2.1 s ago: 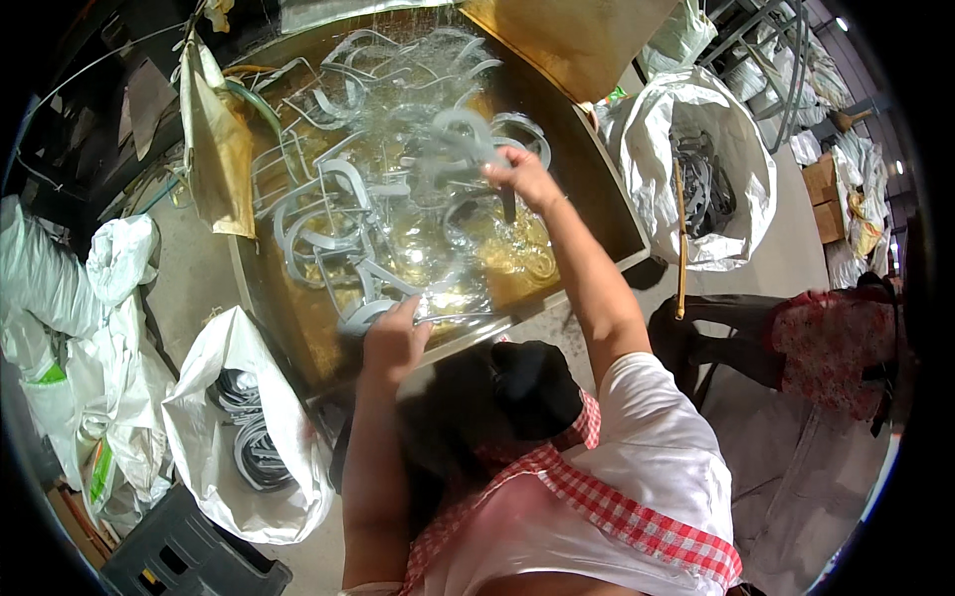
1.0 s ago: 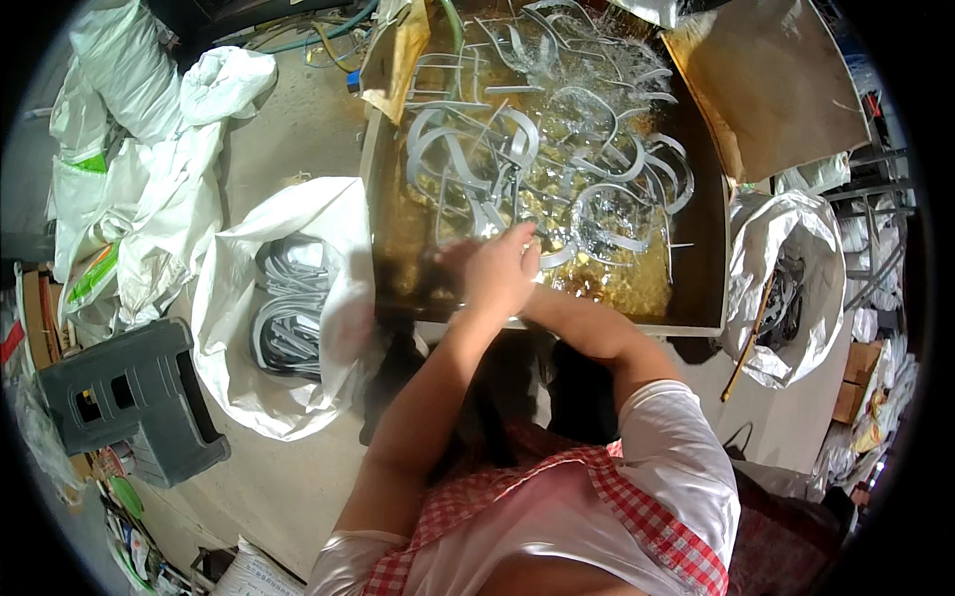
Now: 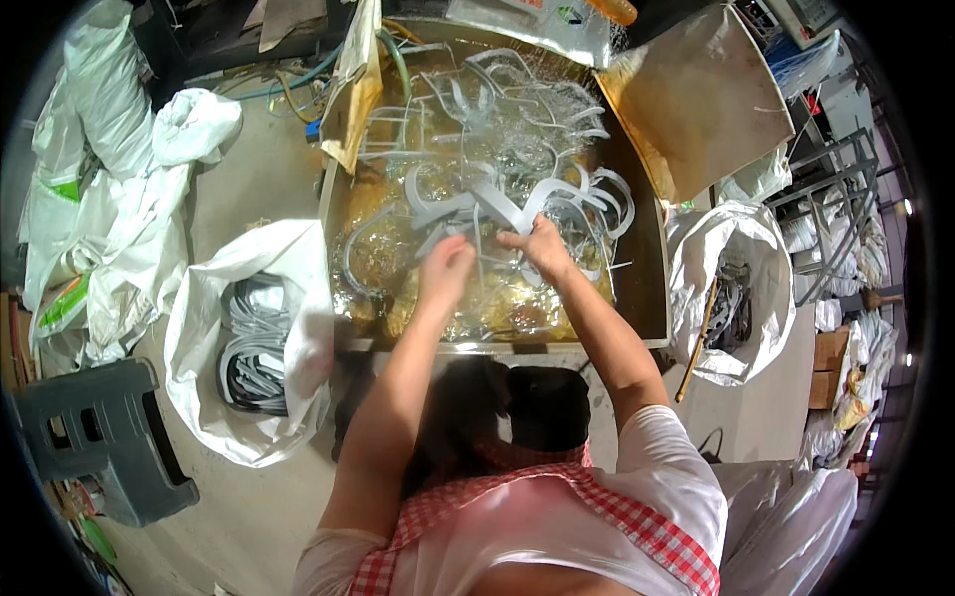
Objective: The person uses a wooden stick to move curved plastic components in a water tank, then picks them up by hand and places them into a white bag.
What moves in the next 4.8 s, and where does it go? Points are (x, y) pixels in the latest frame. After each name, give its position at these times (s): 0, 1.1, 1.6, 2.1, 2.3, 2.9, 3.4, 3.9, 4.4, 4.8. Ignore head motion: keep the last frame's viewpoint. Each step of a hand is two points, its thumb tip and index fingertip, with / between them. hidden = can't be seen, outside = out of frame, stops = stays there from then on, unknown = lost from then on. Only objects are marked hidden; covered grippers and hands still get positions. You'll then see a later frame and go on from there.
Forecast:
bunch of grey curved plastic pieces: (485, 206) (445, 219) (455, 229) (372, 223) (377, 222) (421, 247) (431, 233) (431, 239) (478, 274) (456, 265)
left hand: (470, 247)/(460, 237) (432, 248)/(440, 243) (504, 281)/(495, 260) (384, 252)/(392, 221) (364, 286)/(386, 249) (454, 283)/(452, 259) (473, 265)/(469, 240) (463, 259)/(459, 225) (501, 333)/(519, 297) (474, 277)/(474, 248)
right hand: (499, 240)/(503, 219) (473, 233)/(486, 219) (475, 237)/(481, 204) (475, 271)/(464, 290) (482, 249)/(464, 256) (578, 233)/(582, 222) (602, 224)/(598, 208) (508, 293)/(488, 281) (502, 243)/(466, 208) (495, 264)/(486, 240)

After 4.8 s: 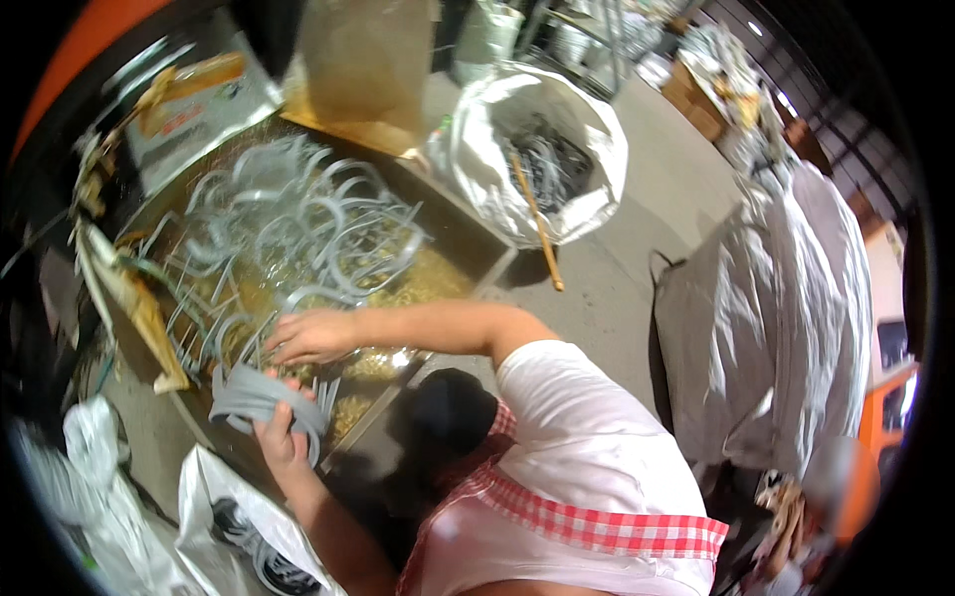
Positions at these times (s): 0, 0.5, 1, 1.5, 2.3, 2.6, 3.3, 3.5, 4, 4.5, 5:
bunch of grey curved plastic pieces: (269, 402) (295, 392) (292, 377) (334, 387) (277, 364) (255, 326) (204, 368) (213, 358) (250, 351) (179, 474) (222, 567)
left hand: (283, 401)/(272, 375) (292, 422)/(285, 382) (315, 411)/(303, 379) (359, 424)/(353, 374) (210, 392)/(220, 379) (285, 371)/(221, 371) (267, 386)/(260, 381) (270, 381)/(265, 376) (249, 403)/(210, 384) (210, 497)/(173, 522) (259, 560)/(254, 580)
right hand: (295, 370)/(272, 362) (302, 339)/(292, 338) (364, 322)/(347, 313) (294, 366)/(249, 347) (281, 321)/(260, 310) (282, 294)/(269, 282) (313, 319)/(241, 329) (280, 374)/(262, 345) (326, 342)/(295, 299) (198, 399)/(192, 385) (205, 446)/(188, 430)

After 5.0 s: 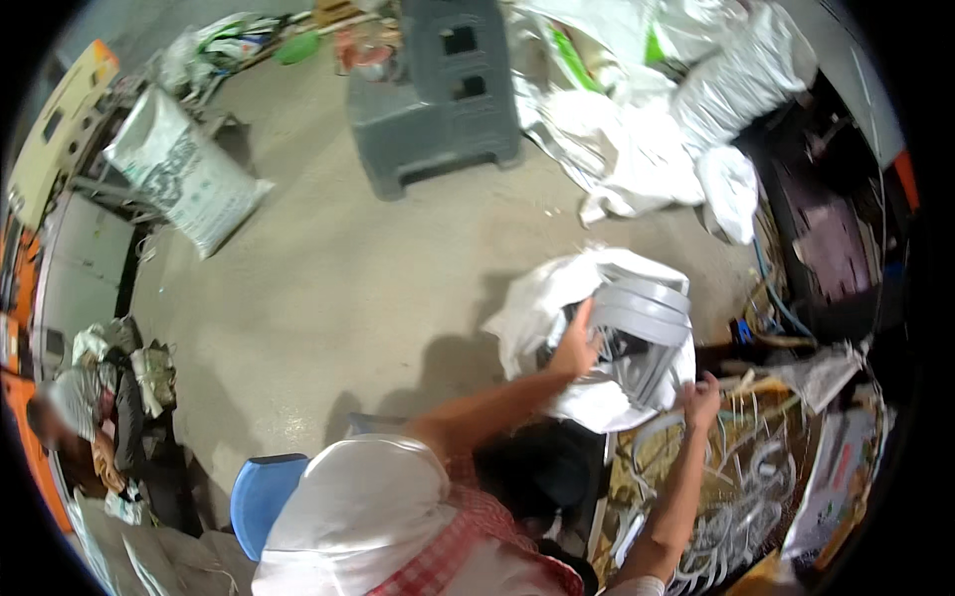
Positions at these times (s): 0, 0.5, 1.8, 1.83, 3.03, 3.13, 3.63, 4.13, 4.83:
bunch of grey curved plastic pieces: (639, 316) (608, 317) (638, 329) stops
bunch of grey curved plastic pieces: hidden hidden (689, 455) (694, 460) (700, 453) (706, 443) (715, 480) (687, 482) (694, 484)
left hand: (601, 336)/(588, 299) (595, 314)/(594, 318) (674, 456)/(669, 449) (678, 464)/(674, 457) (701, 472)/(700, 464) (705, 469)/(704, 460) (681, 522)/(686, 512) (694, 500)/(697, 492) (679, 516)/(690, 505)
right hand: (693, 379)/(710, 371) (703, 347)/(700, 345) (644, 468)/(666, 462) (650, 473)/(670, 467) (615, 509)/(631, 501) (618, 508)/(629, 505) (716, 528)/(705, 524) (671, 538)/(670, 537) (704, 517)/(698, 513)

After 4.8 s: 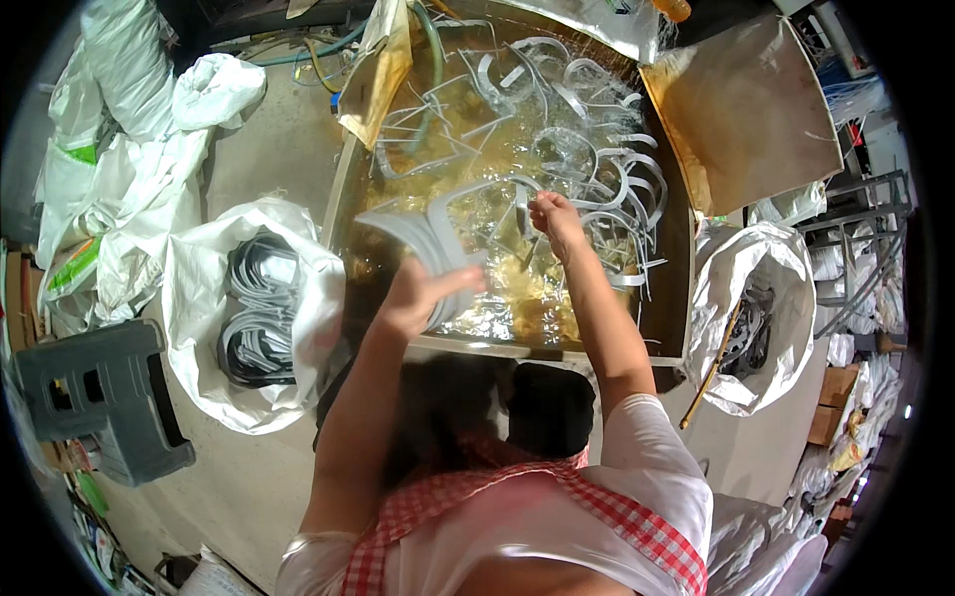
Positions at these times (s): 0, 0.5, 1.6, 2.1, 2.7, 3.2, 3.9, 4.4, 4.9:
bunch of grey curved plastic pieces: (430, 246) (396, 243) (447, 233) (476, 258) (489, 283) (456, 160) (403, 153) (398, 153) (493, 197)
left hand: (470, 276)/(468, 248) (429, 280)/(432, 268) (488, 262)/(478, 231) (501, 291)/(513, 252) (463, 291)/(499, 262) (435, 233)/(405, 204) (416, 232)/(392, 211) (392, 231)/(385, 217) (452, 235)/(417, 197)
right hand: (532, 192)/(524, 199) (538, 157)/(519, 161) (492, 211)/(479, 186) (485, 238)/(473, 205) (485, 239)/(468, 211) (501, 184)/(507, 182) (517, 229)/(479, 206) (694, 268)/(704, 255) (568, 265)/(612, 202)

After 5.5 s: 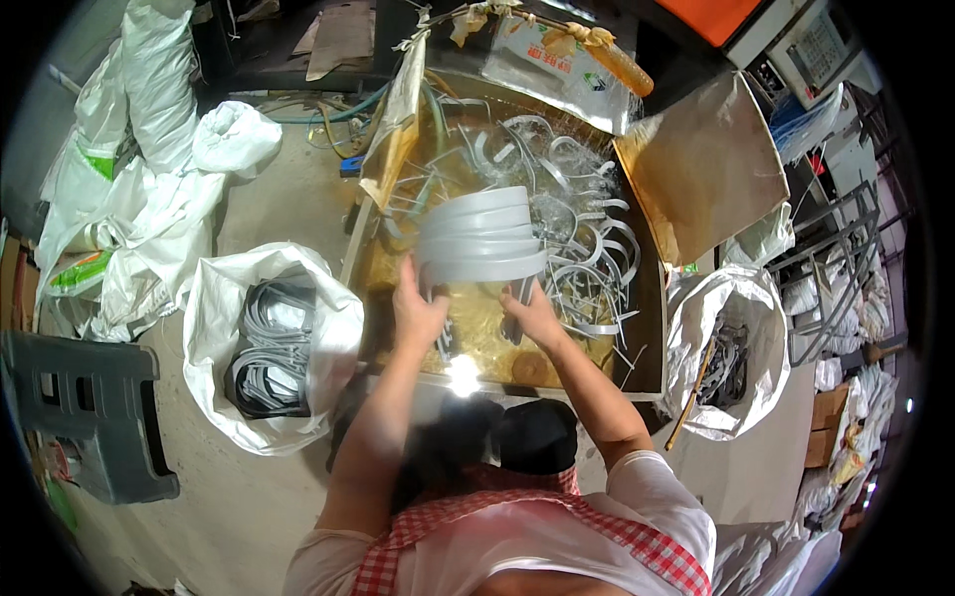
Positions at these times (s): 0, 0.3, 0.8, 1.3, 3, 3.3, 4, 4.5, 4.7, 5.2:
bunch of grey curved plastic pieces: (477, 235) (477, 232) (459, 235) (462, 228) (275, 308) hidden hidden hidden hidden hidden
bunch of grey curved plastic pieces: hidden hidden hidden hidden hidden hidden (538, 292) (519, 284) (498, 284) (480, 282)
left hand: (438, 289)/(414, 248) (439, 288)/(411, 239) (441, 276)/(409, 237) (442, 283)/(411, 237) (277, 285)/(281, 280) (294, 292)/(294, 287) (416, 347)/(416, 329) (490, 359)/(494, 342) (481, 343)/(484, 320) (458, 264)/(460, 258)
right hand: (503, 296)/(511, 276) (511, 297)/(532, 257) (490, 337)/(522, 282) (510, 325)/(536, 273) (325, 289)/(323, 284) (307, 317)/(298, 289) (555, 336)/(569, 311) (516, 326)/(513, 311) (486, 325)/(479, 301) (516, 331)/(495, 289)

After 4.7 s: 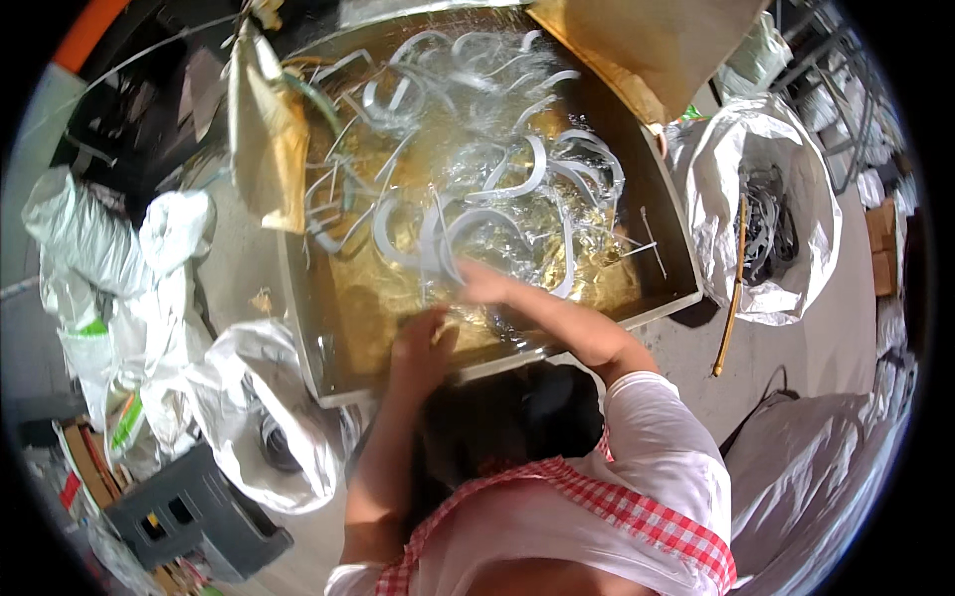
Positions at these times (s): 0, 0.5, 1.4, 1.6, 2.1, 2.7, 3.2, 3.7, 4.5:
bunch of grey curved plastic pieces: (455, 241) (397, 280) (412, 244) (403, 259) (347, 312) (410, 304) (360, 312) (297, 337) (400, 309)
grey curved plastic piece: hidden hidden hidden hidden (489, 178) outside (381, 197) (381, 197) hidden
left hand: (446, 332)/(438, 305) (362, 275)/(371, 259) (431, 308)/(406, 261) (442, 319)/(418, 265) (346, 294)/(345, 278) (417, 327)/(420, 307) (387, 320)/(388, 294) (287, 330)/(282, 304) (369, 288)/(382, 268)
right hand: (462, 292)/(446, 267) (464, 318)/(424, 275) (455, 217)/(440, 226) (437, 256)/(437, 243) (503, 214)/(505, 203) (618, 45)/(614, 37) (410, 246)/(384, 222) (462, 340)/(444, 310) (455, 337)/(445, 298)

